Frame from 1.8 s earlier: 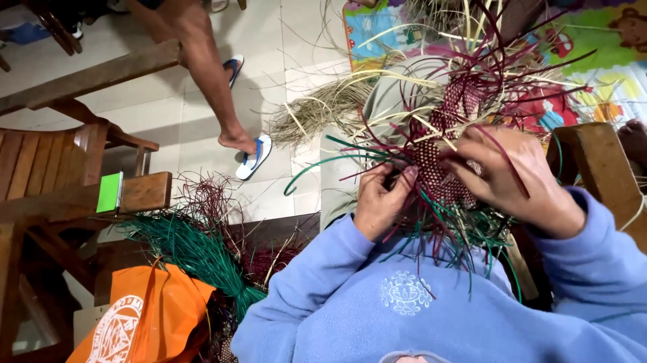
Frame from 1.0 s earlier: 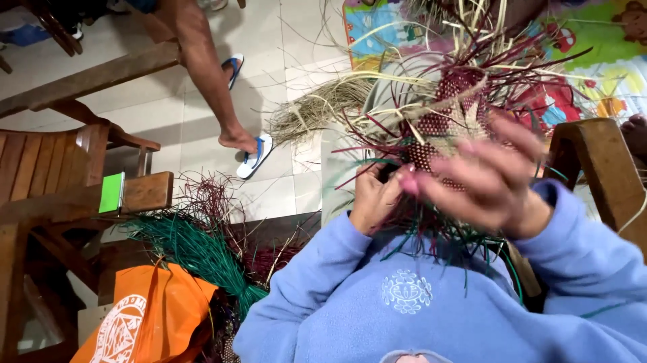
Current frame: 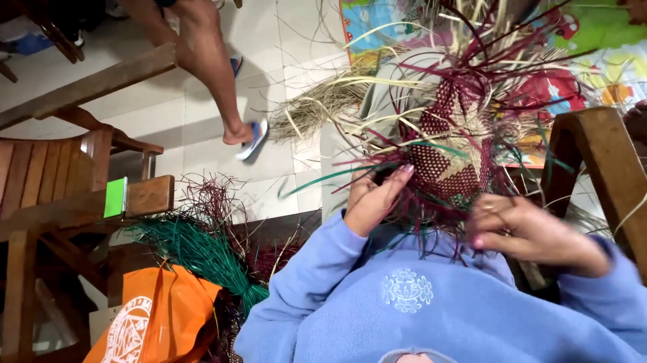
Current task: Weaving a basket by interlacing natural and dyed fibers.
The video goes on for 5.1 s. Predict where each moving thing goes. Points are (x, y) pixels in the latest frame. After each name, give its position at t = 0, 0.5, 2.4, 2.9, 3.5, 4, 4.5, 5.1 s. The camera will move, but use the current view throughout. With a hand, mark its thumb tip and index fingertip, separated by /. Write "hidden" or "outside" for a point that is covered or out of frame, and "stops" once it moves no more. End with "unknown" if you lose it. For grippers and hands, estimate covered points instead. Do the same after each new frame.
partly woven maroon, cream and green fiber basket: (452, 143) (455, 141) (477, 132) (475, 134) (459, 138) (448, 134) (447, 134) (441, 137)
right hand: (474, 253)/(474, 251) (424, 206)/(447, 175) (420, 182)/(446, 158) (415, 180)/(445, 159) (409, 182)/(425, 159) (405, 183)/(419, 160) (401, 180)/(415, 160) (398, 187)/(411, 163)

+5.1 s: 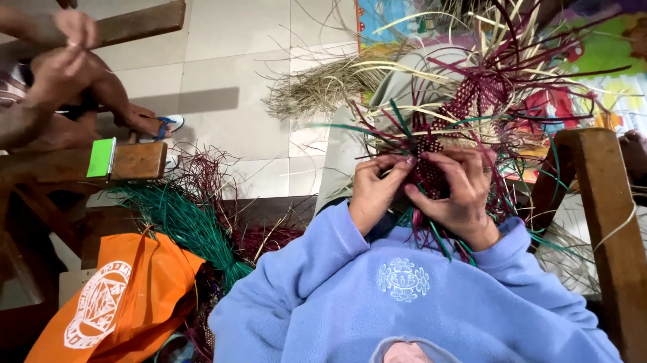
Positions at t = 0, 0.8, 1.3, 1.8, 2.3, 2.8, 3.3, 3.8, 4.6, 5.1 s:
partly woven maroon, cream and green fiber basket: (460, 136) (465, 136) (463, 135) (470, 136) (475, 130) (493, 126) (533, 128) (544, 128) (511, 127) (512, 127)
left hand: (411, 161)/(412, 165) (427, 159)/(423, 157) (411, 168)/(409, 161) (425, 165)/(427, 150) (427, 158)/(426, 145) (443, 154)/(437, 139) (469, 159)/(464, 147) (486, 150)/(489, 143) (457, 147)/(455, 142) (467, 151)/(468, 144)
right hand: (409, 180)/(428, 158) (411, 186)/(446, 150) (439, 156)/(436, 146) (437, 153)/(419, 149) (456, 164)/(436, 147) (456, 152)/(451, 149) (495, 143)/(481, 142) (486, 152)/(492, 142) (503, 134)/(502, 130) (518, 128)/(518, 131)

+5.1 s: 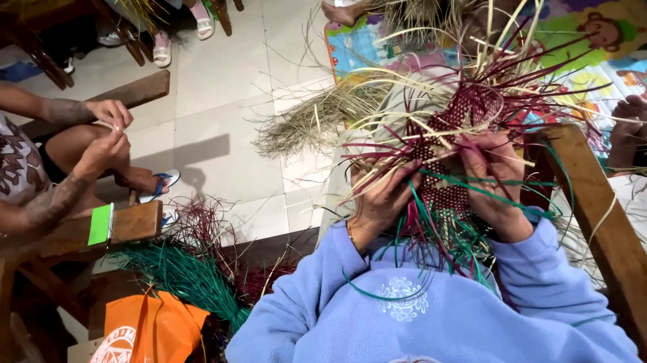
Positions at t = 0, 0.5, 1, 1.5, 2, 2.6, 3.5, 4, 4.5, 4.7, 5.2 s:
partly woven maroon, cream and green fiber basket: (457, 144) (450, 146) (441, 147) (432, 155) (423, 151) (428, 150) (425, 149) (427, 148) (425, 152) (429, 155) (432, 151)
left hand: (421, 172)/(420, 165) (406, 167)/(403, 164) (402, 164)/(396, 175) (389, 181)/(383, 177) (371, 179)/(373, 174) (383, 178)/(386, 182) (383, 183)/(384, 180) (383, 189)/(388, 185) (388, 184)/(390, 184) (395, 186)/(394, 187) (396, 172)/(395, 169)
right hand: (465, 143)/(466, 145) (457, 159)/(458, 158) (443, 170)/(436, 170) (367, 236)/(356, 225) (395, 218)/(381, 203) (413, 194)/(407, 166) (390, 182)/(384, 169) (383, 177)/(382, 172) (395, 181)/(378, 177) (374, 172)/(368, 163) (396, 182)/(397, 176)

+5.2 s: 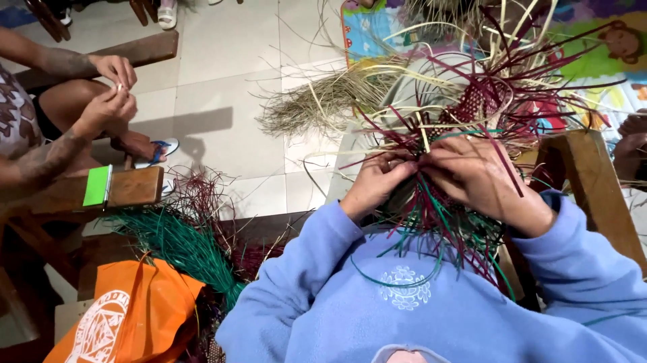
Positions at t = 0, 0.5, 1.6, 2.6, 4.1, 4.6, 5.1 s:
left hand: (421, 162)/(419, 158) (436, 161)/(428, 170) (418, 163)/(410, 171) (411, 175)/(426, 158) (404, 174)/(416, 160) (407, 164)/(417, 151) (436, 158)/(428, 153)
right hand: (425, 171)/(427, 165) (432, 174)/(428, 165) (421, 168)/(423, 162) (432, 170)/(423, 164) (439, 192)/(429, 177) (439, 178)/(434, 160) (428, 193)/(441, 167)

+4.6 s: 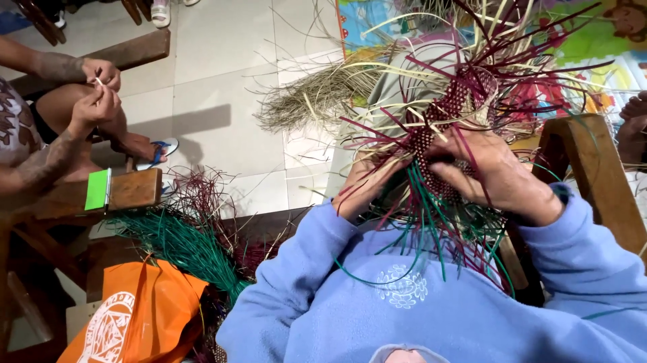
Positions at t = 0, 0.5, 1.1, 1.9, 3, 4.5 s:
partly woven maroon, cream and green fiber basket: (455, 133) (460, 133) (465, 139) (458, 137) (448, 134) (452, 119)
left hand: (402, 157)/(412, 144) (430, 151)/(423, 146) (437, 157)/(430, 158) (418, 169)/(421, 166) (403, 165)/(407, 158) (399, 164)/(401, 151)
right hand: (433, 172)/(427, 153) (422, 188)/(435, 161) (431, 181)/(449, 165) (429, 181)/(447, 170) (429, 186)/(433, 156) (401, 144)/(406, 140)

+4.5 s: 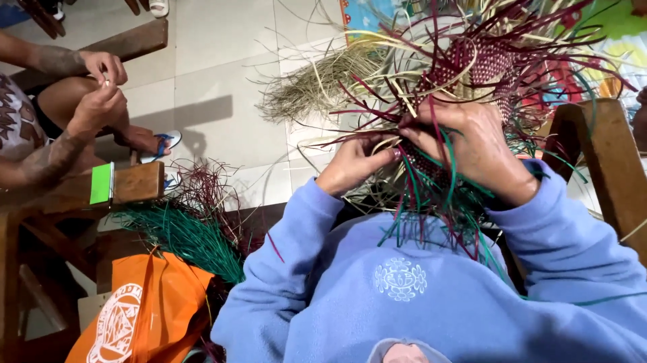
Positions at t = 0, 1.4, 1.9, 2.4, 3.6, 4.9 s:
partly woven maroon, cream and green fiber basket: (460, 106) (446, 118) (448, 119) (446, 123) (455, 129) (461, 126)
left hand: (404, 154)/(406, 140) (418, 165)/(414, 163) (410, 206)/(411, 175) (408, 204)/(408, 176) (393, 157)/(399, 161) (415, 160)/(416, 146)
right hand: (406, 132)/(411, 128) (418, 169)/(433, 166) (439, 182)/(462, 169) (434, 184)/(457, 169) (441, 167)/(453, 154) (442, 177)/(432, 156)

